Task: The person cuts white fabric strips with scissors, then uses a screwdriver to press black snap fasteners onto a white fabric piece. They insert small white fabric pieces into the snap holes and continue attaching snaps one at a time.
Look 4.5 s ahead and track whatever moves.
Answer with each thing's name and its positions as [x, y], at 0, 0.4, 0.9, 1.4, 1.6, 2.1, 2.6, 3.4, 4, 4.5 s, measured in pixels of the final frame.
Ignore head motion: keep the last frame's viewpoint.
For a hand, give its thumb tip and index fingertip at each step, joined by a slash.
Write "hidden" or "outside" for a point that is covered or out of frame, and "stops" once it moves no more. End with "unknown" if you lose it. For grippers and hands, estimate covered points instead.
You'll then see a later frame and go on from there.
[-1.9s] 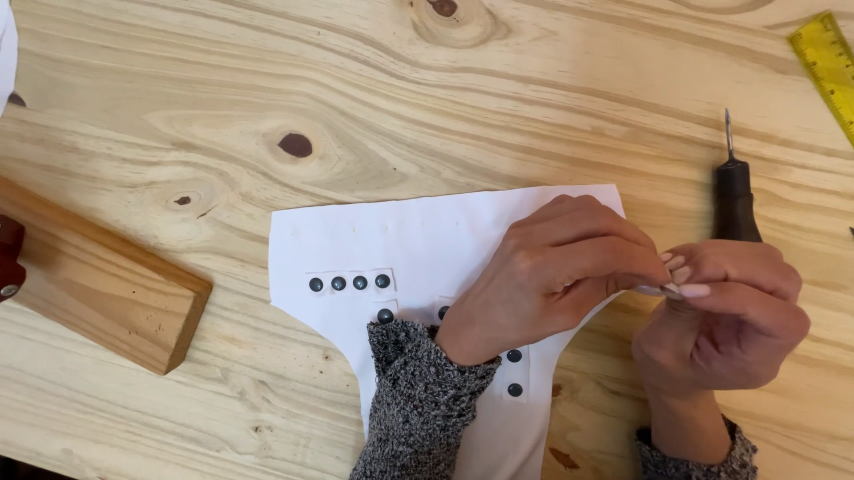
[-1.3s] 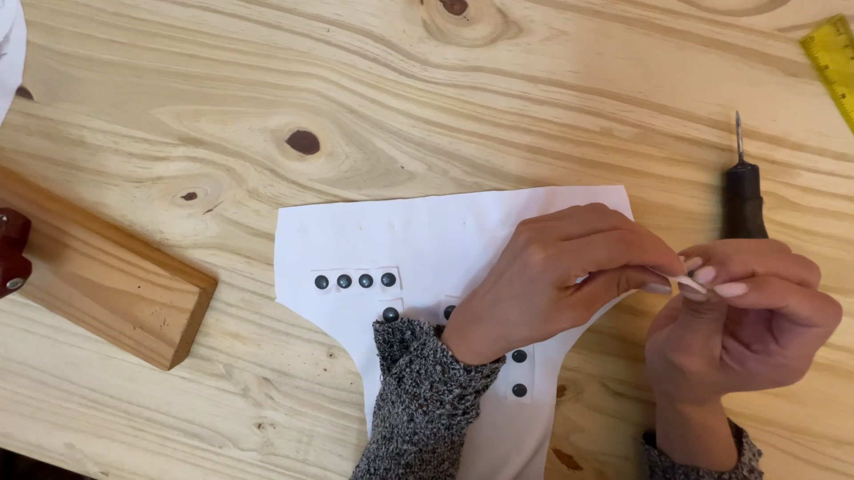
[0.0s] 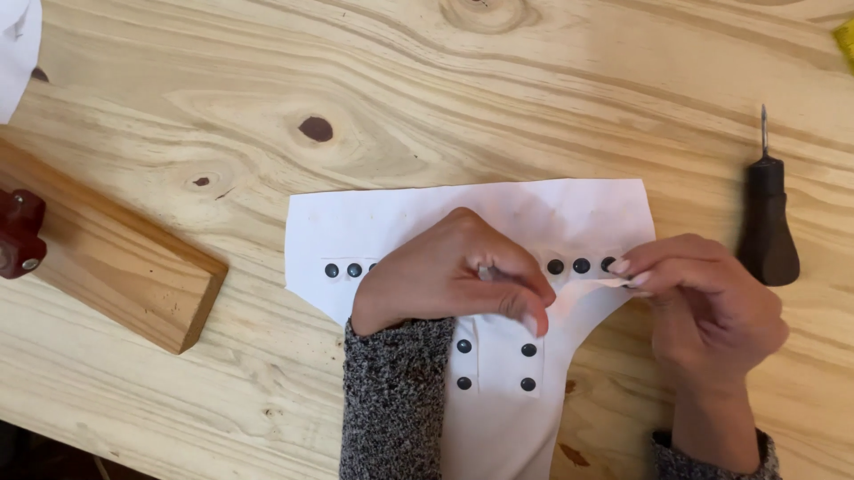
white fabric piece with black snaps: [487, 327] [487, 327] [476, 273] [482, 288] [475, 291] [468, 291] [466, 293] [464, 288] [464, 291] [477, 289]
small white fabric strip: [587, 284] [533, 296] [619, 250] [579, 271] [576, 286] [585, 294] [582, 288] [602, 272] [610, 269] [602, 264]
black snap cap: hidden hidden [619, 244] [630, 246] [623, 253] [632, 290] [626, 268] [629, 254] [636, 248] [627, 240]
left hand: [551, 318]/[549, 316] [594, 196]/[577, 183] [610, 224]/[612, 217] [605, 224]/[592, 164] [605, 231]/[607, 175] [595, 214]/[591, 176] [613, 238]/[610, 194] [615, 241]/[618, 209] [624, 249]/[623, 213] [610, 248]/[622, 202]
right hand: [654, 259]/[644, 288] [610, 262]/[598, 280] [649, 237]/[636, 242] [642, 238]/[647, 244] [634, 242]/[636, 249] [648, 276]/[646, 285] [650, 245]/[645, 269] [646, 239]/[650, 253] [650, 232]/[654, 245] [635, 238]/[652, 242]

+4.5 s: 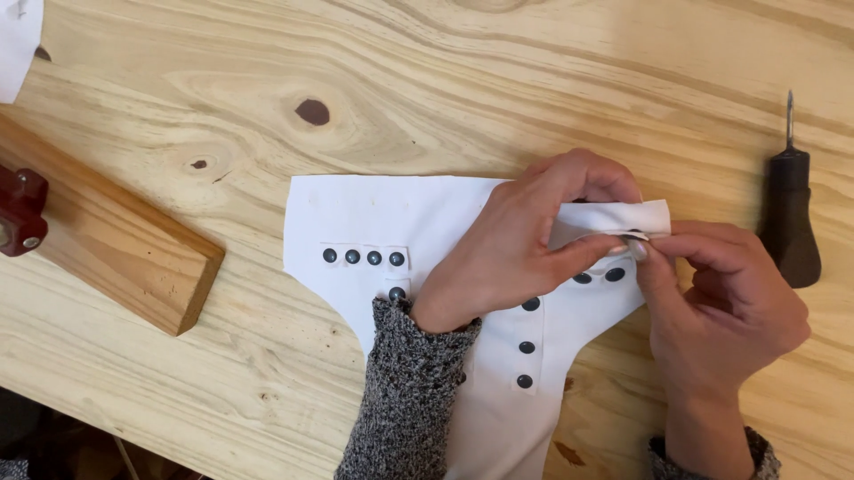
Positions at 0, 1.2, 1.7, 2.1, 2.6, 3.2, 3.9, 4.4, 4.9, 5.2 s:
white fabric piece with black snaps: [470, 283] [499, 302] [492, 301] [483, 284] [463, 279] [442, 280] [437, 276] [438, 276] [450, 280] [450, 279]
small white fabric strip: [607, 260] hidden hidden hidden hidden hidden hidden [609, 268] [623, 229] hidden
black snap cap: [635, 236] hidden hidden hidden hidden hidden hidden hidden [650, 223] hidden
left hand: [615, 244]/[630, 195] [628, 252]/[644, 249] [621, 240]/[644, 232] [648, 287]/[586, 309] [591, 235]/[608, 247] [584, 266]/[600, 267] [567, 264]/[585, 251] [568, 243]/[594, 254] [588, 262]/[607, 226] [617, 273]/[626, 250]
right hand: [644, 234]/[662, 239] [656, 273]/[663, 278] [662, 248]/[658, 262] [644, 243]/[646, 248] [639, 270]/[606, 264] [606, 260]/[612, 242] [590, 258]/[598, 239] [579, 274]/[620, 240] [651, 229]/[691, 217] [635, 242]/[650, 237]

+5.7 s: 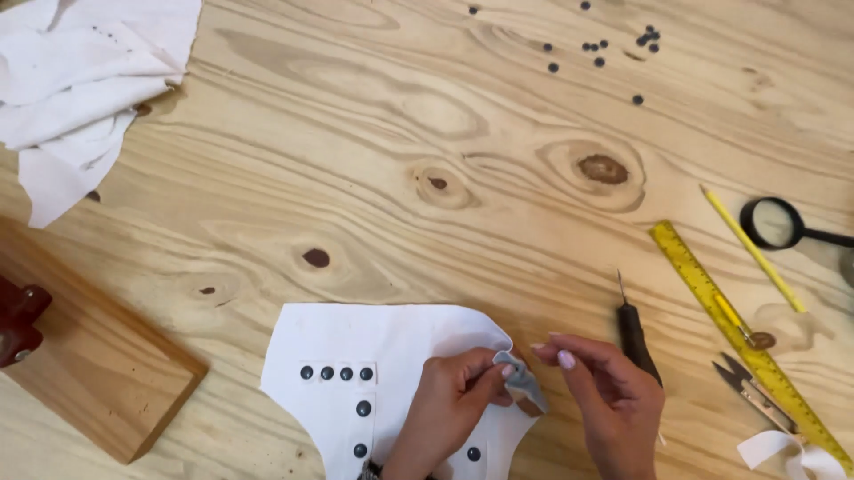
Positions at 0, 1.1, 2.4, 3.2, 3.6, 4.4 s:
black snap socket: hidden hidden [536, 323] [528, 360] [523, 360] [516, 353]
left hand: [509, 369]/[514, 381] [506, 372]/[519, 369] [498, 360]/[509, 354] [505, 363]/[510, 358] [503, 361]/[512, 351] [509, 362]/[508, 342]
right hand: [566, 357]/[555, 340] [545, 42]/[549, 39] [538, 328]/[559, 294] [528, 363]/[555, 351] [525, 362]/[531, 342] [524, 349]/[524, 337]

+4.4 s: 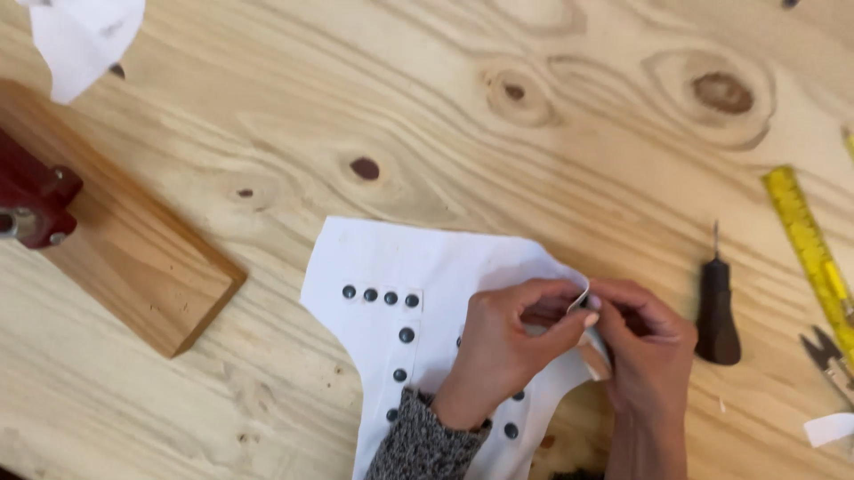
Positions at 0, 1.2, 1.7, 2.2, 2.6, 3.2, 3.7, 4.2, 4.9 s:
white fabric piece with black snaps: [447, 327] hidden [422, 280] [420, 292] [423, 284] [429, 299] [429, 299] [434, 302] [444, 296]
black snap socket: [587, 303] hidden [540, 305] [548, 303] [551, 308] [560, 300] [558, 296] [566, 298] [568, 304]
small bunch of black snaps: hidden outside outside [652, 44] [652, 44] [652, 44] [652, 44] [652, 44] hidden
right hand: [592, 299]/[594, 287] outside outside outside outside outside outside outside outside

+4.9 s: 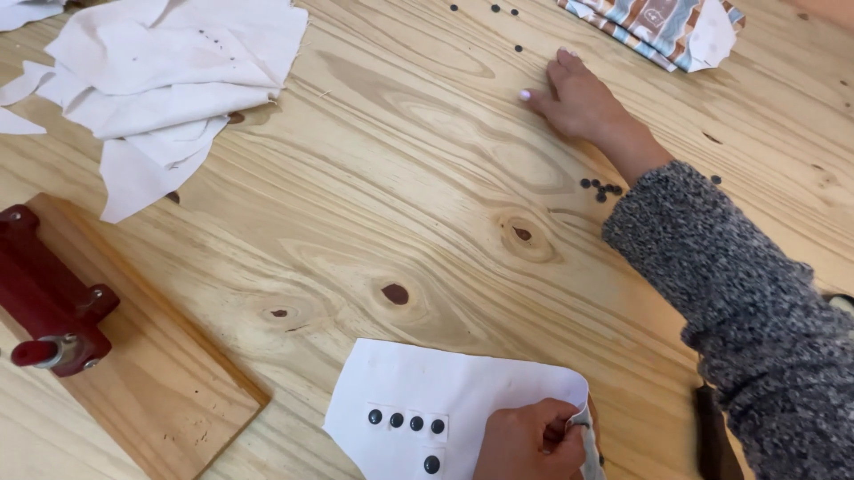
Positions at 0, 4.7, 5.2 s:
white fabric piece with black snaps: [460, 413] [477, 407] [458, 432]
left hand: [572, 434]/[582, 419] [590, 439]/[599, 426] [569, 442]/[570, 445]
right hand: [524, 93]/[552, 64] [481, 230]/[493, 175] [560, 139]/[549, 141]

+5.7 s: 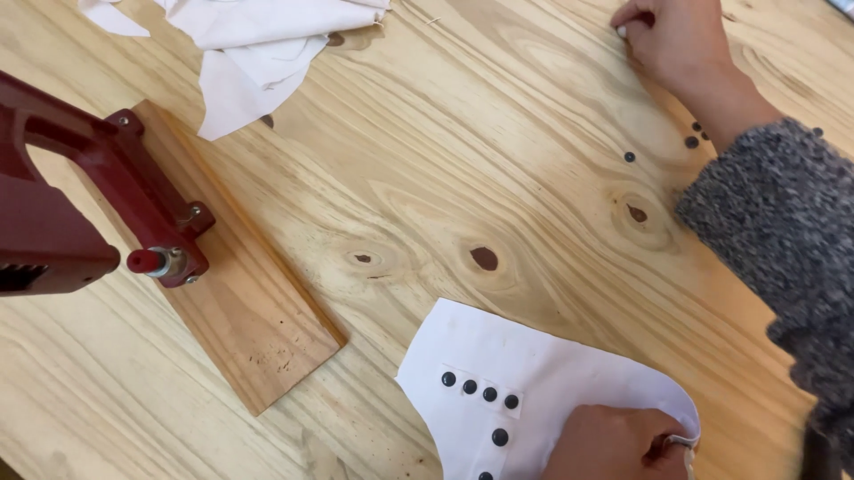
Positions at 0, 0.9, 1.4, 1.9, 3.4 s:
left hand: [671, 449]/[683, 444] [673, 453]/[679, 452] [667, 445]/[683, 438] [662, 456]/[674, 460] [672, 457]/[688, 444]
right hand: [636, 21]/[618, 27] [628, 131]/[621, 129] [600, 14]/[625, 20] [758, 76]/[753, 77] unknown

